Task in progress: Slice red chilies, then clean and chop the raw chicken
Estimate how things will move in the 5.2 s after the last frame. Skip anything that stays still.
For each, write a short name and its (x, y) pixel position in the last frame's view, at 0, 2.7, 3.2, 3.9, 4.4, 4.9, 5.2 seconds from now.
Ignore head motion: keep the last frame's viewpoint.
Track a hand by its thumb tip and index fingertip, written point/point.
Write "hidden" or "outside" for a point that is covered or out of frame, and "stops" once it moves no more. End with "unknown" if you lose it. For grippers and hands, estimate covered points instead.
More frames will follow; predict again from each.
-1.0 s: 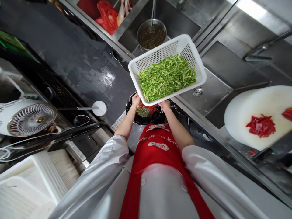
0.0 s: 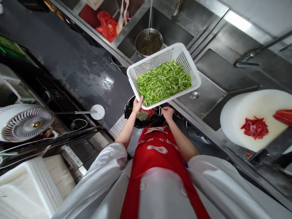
white plastic basket of sliced green peppers: (163, 77) (194, 43) (202, 35) (203, 31) stops
black-handled cleaver: (276, 147) (276, 147) (276, 147) (274, 146) (257, 148) (246, 126) (244, 87)
pile of red chili strips: (255, 128) (255, 128) (255, 128) (255, 128) (259, 128) (261, 122) (270, 73)
left hand: (142, 95)/(141, 95) (182, 67)/(179, 66) (183, 59)/(178, 60) (251, 111)/(253, 104) (270, 132)/(277, 121) (273, 133)/(279, 124) (288, 80)/(291, 67)

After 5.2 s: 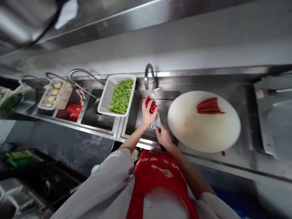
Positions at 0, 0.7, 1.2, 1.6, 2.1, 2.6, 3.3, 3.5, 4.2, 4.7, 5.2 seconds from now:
black-handled cleaver: (155, 113) (131, 105) (211, 155) (266, 193) (264, 161) (225, 139) (207, 129) (199, 115) (214, 112) (237, 133) (241, 135)
pile of red chili strips: (151, 105) (117, 102) stops
flattened red chili piece: (209, 106) (209, 106) (209, 106) (213, 101) (197, 123) (196, 124) (195, 123) (194, 123) (194, 122) (203, 126) (209, 129)
left hand: (156, 108)/(153, 100) (111, 102)/(113, 101) (169, 111)/(173, 110) (217, 109)/(215, 105) (193, 122)/(196, 114) (187, 120)/(187, 116) (189, 123)/(190, 122) (189, 124)/(190, 123) (184, 119)/(189, 115) (202, 128)/(201, 129) (212, 129)/(213, 131)
right hand: (155, 127)/(156, 129) (143, 120)/(147, 123) (208, 178)/(209, 184) (246, 212)/(241, 215) (249, 179)/(246, 180) (222, 155)/(220, 155) (210, 145)/(208, 147) (201, 130)/(202, 131) (213, 129)/(213, 130) (229, 150)/(227, 152) (230, 151)/(228, 153)

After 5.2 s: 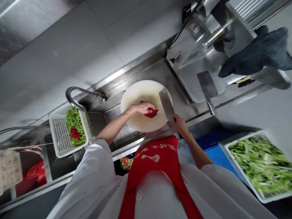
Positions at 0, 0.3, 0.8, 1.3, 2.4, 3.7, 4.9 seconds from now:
black-handled cleaver: (167, 105) (168, 105) (158, 110) (153, 110) stops
left hand: (151, 112)/(154, 112) (149, 108)/(153, 107) (149, 117)/(142, 109) (151, 113)/(150, 110) (151, 111)/(153, 112) stops
right hand: (173, 118)/(174, 119) (173, 118)/(174, 120) (165, 124)/(166, 124) (161, 123)/(161, 121) (163, 123)/(163, 121) (162, 121)/(163, 120) (162, 126)/(162, 124)

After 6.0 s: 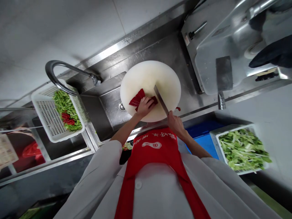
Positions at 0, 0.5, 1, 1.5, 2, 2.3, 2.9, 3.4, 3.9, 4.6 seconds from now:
black-handled cleaver: (162, 101) (163, 103) (165, 106) (163, 103) (162, 103) (163, 104) (161, 104) (156, 99) (157, 102) (158, 102)
flattened red chili piece: (152, 102) (150, 100) (152, 108) (149, 108) (148, 108) stops
left hand: (153, 104)/(152, 101) (151, 97)/(153, 95) (158, 105)/(158, 103) (158, 105)/(158, 103) (157, 104)/(159, 102) (157, 105)/(159, 103) (156, 104)/(158, 103) (156, 105)/(158, 104) stops
right hand: (168, 116)/(169, 115) (170, 117)/(171, 116) (177, 120)/(176, 116) (174, 116)/(175, 114) (173, 116)/(174, 114) (173, 116)/(174, 114) (170, 115)/(171, 114) (167, 113)/(168, 111) (168, 116)/(169, 114) (169, 117)/(170, 116)

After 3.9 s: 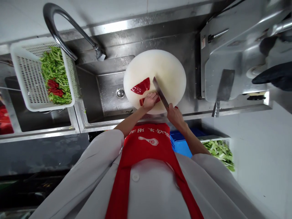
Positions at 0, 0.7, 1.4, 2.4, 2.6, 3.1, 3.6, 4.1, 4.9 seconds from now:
black-handled cleaver: (161, 94) (161, 94) (161, 97) (161, 103) (159, 100) (159, 102) (157, 98) (158, 105) (155, 100)
left hand: (158, 97)/(159, 96) (157, 98)/(159, 97) (157, 97)/(158, 98) (154, 98)/(156, 99) (154, 98)/(155, 99) (153, 98)/(155, 100) stops
right hand: (168, 109)/(169, 109) (168, 111)/(170, 111) (167, 114)/(169, 113) (165, 118)/(166, 117) (165, 116)/(166, 116) (163, 117)/(164, 116) (161, 117)/(162, 116) (161, 119)/(162, 119) (160, 118)/(160, 117)

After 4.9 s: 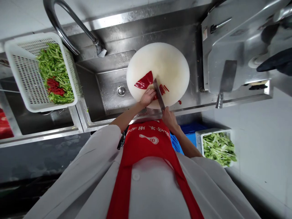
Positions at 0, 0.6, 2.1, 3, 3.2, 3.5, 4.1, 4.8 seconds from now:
left hand: (156, 94)/(157, 95) (154, 95)/(155, 96) (153, 96)/(153, 96) (151, 96)/(151, 98) (151, 97)/(153, 97) (157, 98)/(157, 99) (156, 98)/(156, 99) (155, 99)/(155, 101)
right hand: (165, 112)/(165, 112) (165, 111)/(166, 111) (161, 110)/(162, 109) (159, 111)/(159, 110) (161, 108)/(162, 108) (165, 110)/(165, 109) (162, 107)/(163, 106) (161, 108)/(162, 107)

